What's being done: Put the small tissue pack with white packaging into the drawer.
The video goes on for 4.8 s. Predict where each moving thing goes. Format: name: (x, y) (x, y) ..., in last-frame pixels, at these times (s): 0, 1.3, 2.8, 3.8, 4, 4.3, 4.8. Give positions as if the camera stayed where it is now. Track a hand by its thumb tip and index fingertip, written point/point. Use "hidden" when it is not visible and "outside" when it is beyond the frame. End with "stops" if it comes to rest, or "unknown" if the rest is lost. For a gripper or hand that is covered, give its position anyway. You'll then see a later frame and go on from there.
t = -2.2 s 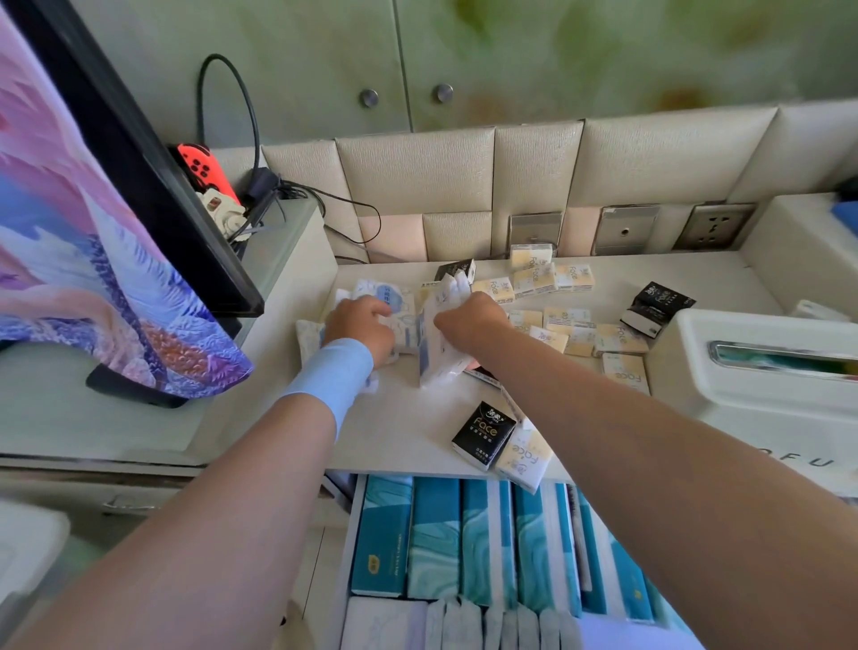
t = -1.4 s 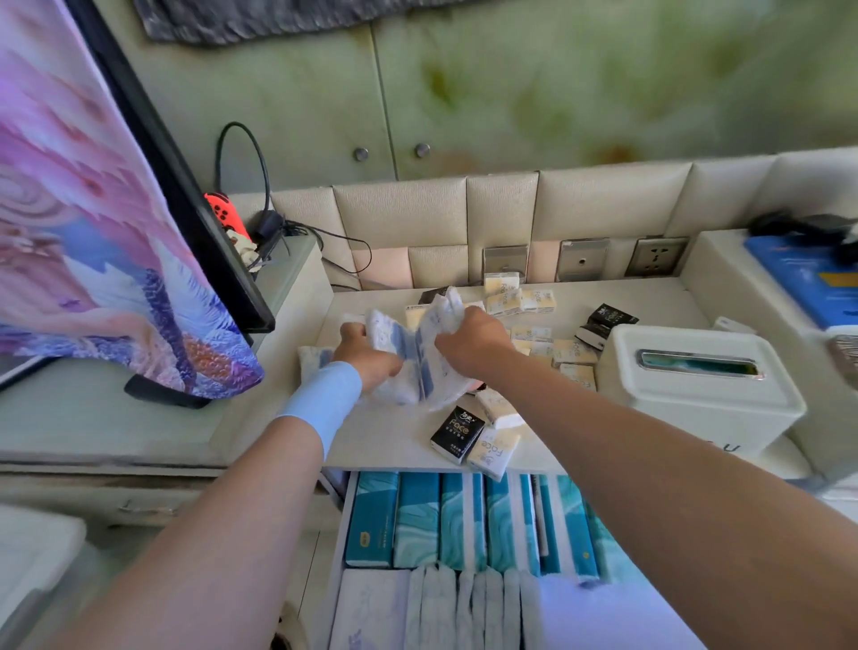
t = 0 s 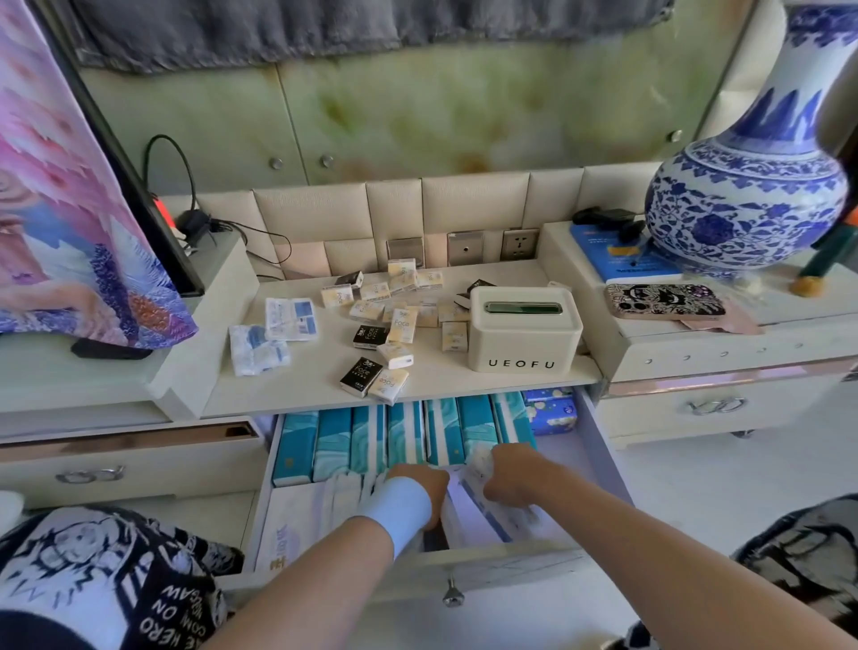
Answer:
white soft tissue pack: (432, 516) (412, 522) hidden hidden hidden (434, 516) (434, 516)
white soft tissue pack: (491, 499) (437, 520) hidden hidden hidden (449, 517) (449, 517)
white tissue pack with blue label: (257, 350) (257, 350) (275, 345) (280, 354) (291, 354) (323, 341) (419, 421)
white tissue pack with blue label: (291, 319) (291, 319) (278, 310) (283, 323) (294, 307) (366, 347) (442, 431)
left hand: (431, 513)/(441, 482) (395, 514)/(383, 456) (262, 352)/(242, 344) (276, 359)/(278, 361) (264, 358)/(266, 358) (302, 346)/(308, 343) (441, 422)/(433, 401)
right hand: (493, 482)/(499, 469) (432, 494)/(447, 493) (264, 337)/(278, 310) (300, 330)/(298, 333) (316, 295)/(315, 305) (391, 306)/(386, 319) (464, 369)/(470, 380)

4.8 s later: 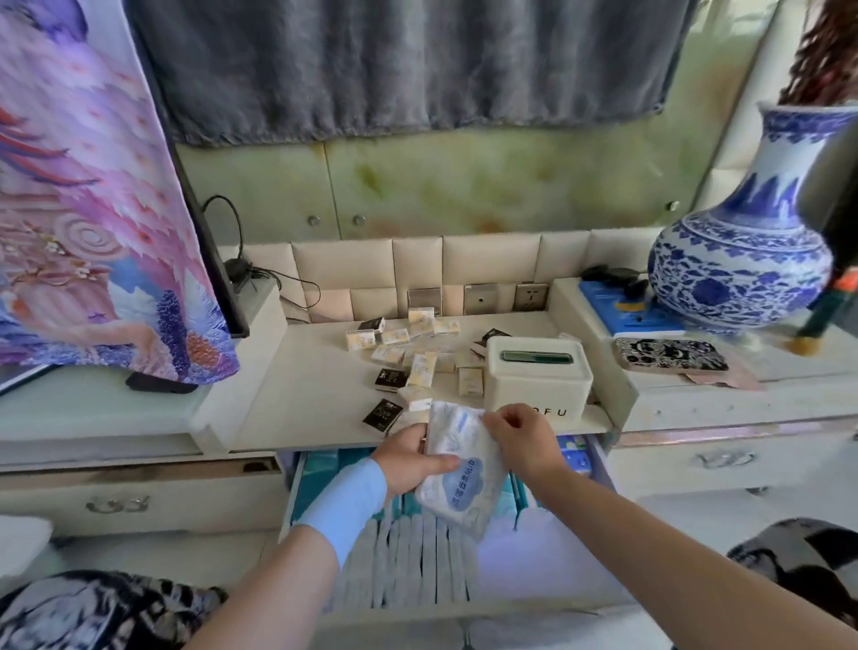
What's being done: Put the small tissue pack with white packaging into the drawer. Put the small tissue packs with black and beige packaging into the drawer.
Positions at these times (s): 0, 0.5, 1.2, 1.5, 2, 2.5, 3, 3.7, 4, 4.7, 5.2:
white tissue pack with blue label: (440, 462) (483, 489) (505, 483) (531, 532) (504, 556) (494, 573) (481, 568) (466, 564) stops
white tissue pack with blue label: (464, 472) (507, 512) (518, 484) (544, 536) (520, 561) (505, 576) (495, 568) (484, 560) stops
small black tissue pack: (383, 415) (383, 415) (383, 415) (383, 415) (383, 415) (383, 415) (383, 415) (387, 416) (389, 420) (339, 474) (294, 591)
small beige tissue pack: (409, 425) (409, 425) (409, 425) (409, 425) (409, 425) (409, 425) (409, 425) (405, 425) (404, 423) (404, 437) (336, 525)
small beige tissue pack: (416, 398) (416, 398) (416, 398) (416, 398) (416, 398) (416, 398) (416, 398) (411, 402) (405, 404) (400, 418) (332, 508)
left hand: (464, 463)/(456, 443) (482, 482)/(462, 415) (525, 526)/(532, 471) (517, 559)/(525, 523) (482, 555)/(487, 495) (497, 555)/(494, 507) (481, 561)/(480, 505) (373, 422)/(394, 385) (393, 435)/(392, 403) (356, 497)/(344, 457) (292, 605)/(303, 560)
right hand: (484, 414)/(490, 425) (507, 511)/(501, 488) (502, 449)/(497, 474) (524, 515)/(508, 480) (507, 539)/(514, 519) (507, 562)/(496, 576) (508, 554)/(509, 555) (410, 431)/(408, 382) (400, 440)/(406, 393) (402, 449)/(408, 427) (325, 549)/(344, 514)

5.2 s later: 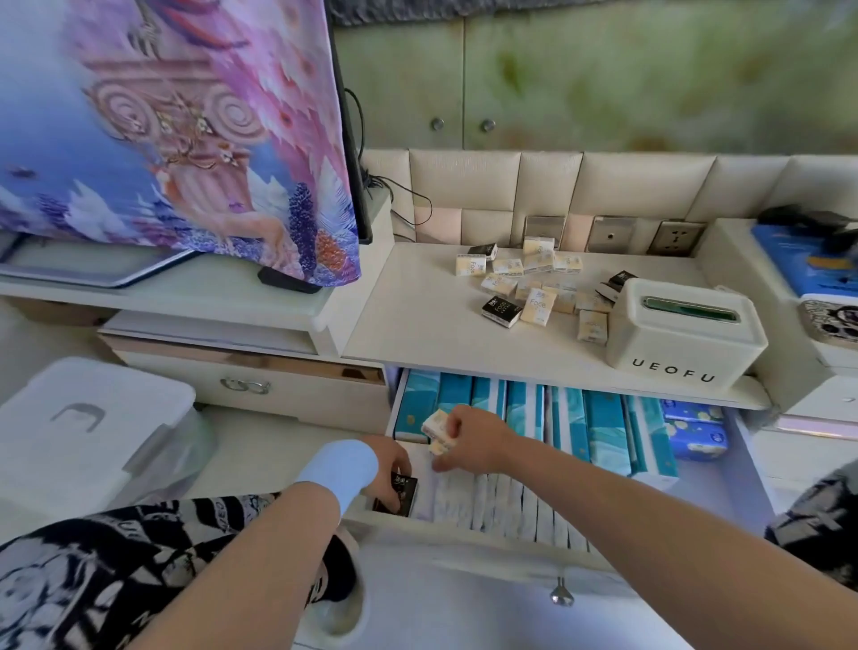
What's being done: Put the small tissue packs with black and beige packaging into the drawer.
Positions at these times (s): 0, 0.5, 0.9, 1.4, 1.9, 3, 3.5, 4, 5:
small black tissue pack: (501, 311) (501, 311) (501, 311) (480, 323) (433, 468) (422, 502) (422, 502) (422, 502) hidden
small beige tissue pack: (440, 444) (491, 359) (489, 324) (431, 360) (389, 434) (394, 445) (397, 453) (396, 456) hidden
small beige tissue pack: (438, 428) (492, 344) (476, 307) (439, 348) (400, 422) (434, 437) (427, 460) stops
left hand: (398, 506)/(406, 469) (436, 378)/(441, 366) (496, 306)/(477, 290) (439, 352)/(450, 327) (396, 427)/(410, 403) (385, 451)/(403, 425) (394, 463)/(395, 428) (383, 488)/(399, 432) (515, 310)/(514, 276)
right hand: (431, 465)/(450, 436) (485, 367)/(502, 350) (467, 342)/(483, 322) (486, 327)/(487, 308) (410, 462)/(437, 450) (437, 431)/(430, 415) (439, 443)/(435, 424) (431, 482)/(426, 448) (531, 314)/(545, 275)

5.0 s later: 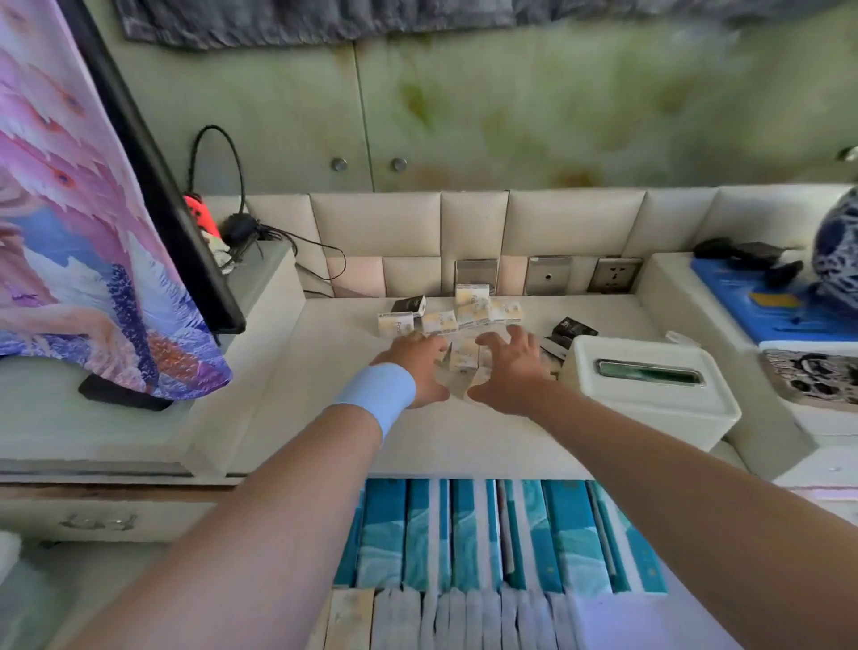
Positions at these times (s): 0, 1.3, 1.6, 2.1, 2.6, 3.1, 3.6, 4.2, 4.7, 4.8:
small black tissue pack: (574, 330) (574, 330) (574, 330) (574, 330) (574, 330) (574, 330) (559, 329) (467, 342) (466, 345) (466, 350)
small black tissue pack: hidden (555, 353) (555, 353) (555, 353) (555, 353) (555, 353) (555, 353) (555, 353) (461, 358) (460, 362)
small black tissue pack: (408, 306) (408, 306) (408, 306) (408, 306) (408, 306) (408, 306) (408, 306) (414, 308) (419, 311) (423, 316)
bunch of beige tissue packs: (464, 359) (445, 417) (455, 473) (462, 541) stops
bunch of beige tissue packs: (465, 312) (465, 312) (465, 312) (465, 312) (465, 312) (465, 312) (465, 312) (465, 312) (441, 312) (439, 308)
small beige tissue pack: (681, 339) (681, 339) (681, 339) (681, 339) (681, 339) (640, 329) (605, 320) (509, 341) (498, 349) (498, 349)
left hand: (449, 390)/(445, 343) (437, 454)/(433, 391) (446, 518)/(445, 443) (489, 420)/(488, 396) (557, 351)/(574, 329) (588, 294)/(606, 301) (563, 333)/(577, 347) (478, 292)/(479, 289) (449, 339)/(424, 281) (451, 339)/(427, 278)
right hand: (470, 391)/(480, 338) (456, 464)/(448, 384) (490, 529)/(448, 438) (533, 395)/(511, 372) (607, 419)/(573, 326) (689, 346)/(653, 316) (619, 318)/(608, 315) (509, 318)/(515, 319) (448, 325)/(448, 302) (448, 325)/(451, 314)

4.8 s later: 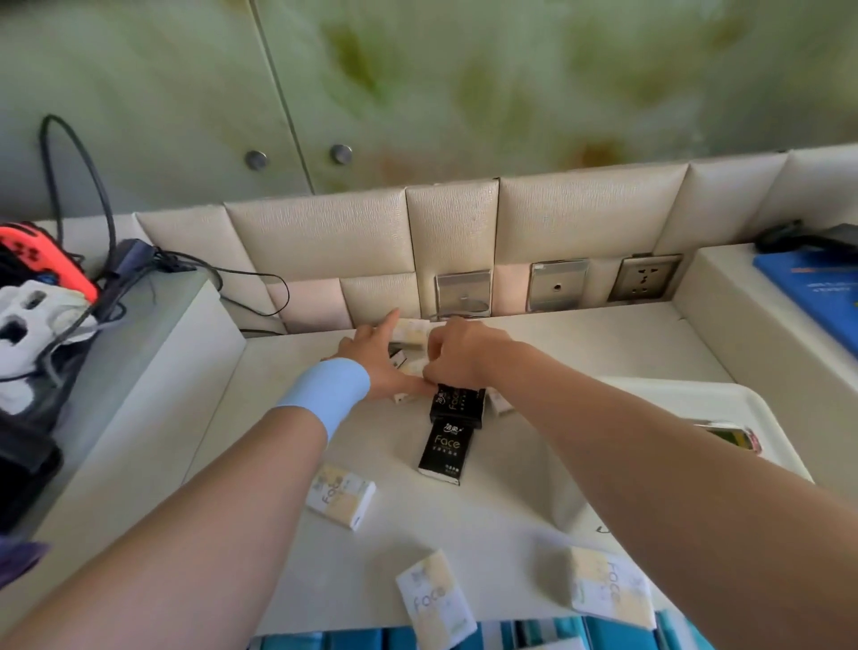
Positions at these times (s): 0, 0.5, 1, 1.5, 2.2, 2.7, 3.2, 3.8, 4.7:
small black tissue pack: (457, 405) (455, 409) (449, 547) outside stops
small black tissue pack: (446, 450) (440, 450) outside outside stops
bunch of beige tissue packs: (414, 351) (443, 364) (407, 482) outside outside stops
small beige tissue pack: hidden hidden hidden (625, 618) outside outside outside outside outside
left hand: (435, 392)/(398, 306) (444, 378)/(434, 317) (413, 492)/(419, 420) (356, 606)/(328, 496) outside/(338, 562) outside/(481, 625) outside outside outside
right hand: (429, 373)/(433, 354) (442, 380)/(474, 343) (416, 506)/(431, 425) outside/(414, 532) (531, 639)/(492, 572) outside/(628, 607) outside outside outside

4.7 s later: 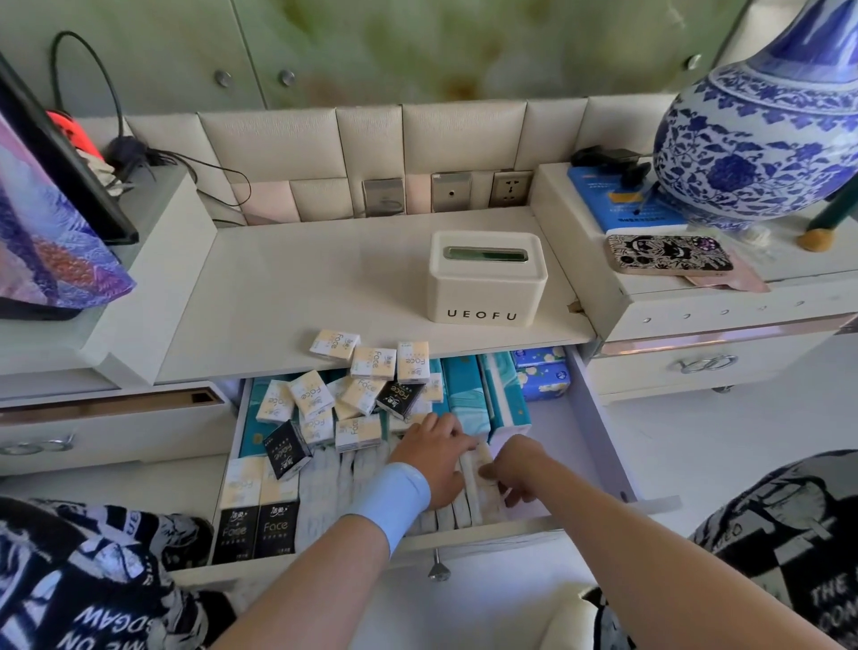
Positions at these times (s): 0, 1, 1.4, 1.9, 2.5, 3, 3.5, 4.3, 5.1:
small black tissue pack: (286, 449) (326, 435) (342, 429) (363, 451) (439, 454) (474, 444) (463, 435) (473, 434) (549, 428)
small beige tissue pack: (413, 362) (407, 369) (418, 390) (484, 416) (504, 446) (517, 452) (485, 448) hidden hidden
left hand: (456, 467)/(480, 433) (305, 473)/(306, 434) (364, 443)/(351, 400) (365, 471)/(368, 416) (448, 476)/(452, 415) (489, 470)/(476, 403) (472, 462)/(464, 400) (476, 464)/(473, 408) (522, 418)/(533, 399)
right hand: (484, 472)/(504, 473) (416, 401)/(405, 340) (437, 397)/(424, 369) (498, 410)/(488, 397) (513, 476)/(510, 473) (531, 455)/(523, 450) (500, 449)/(499, 442) (531, 432)/(531, 431) (516, 405)/(520, 422)

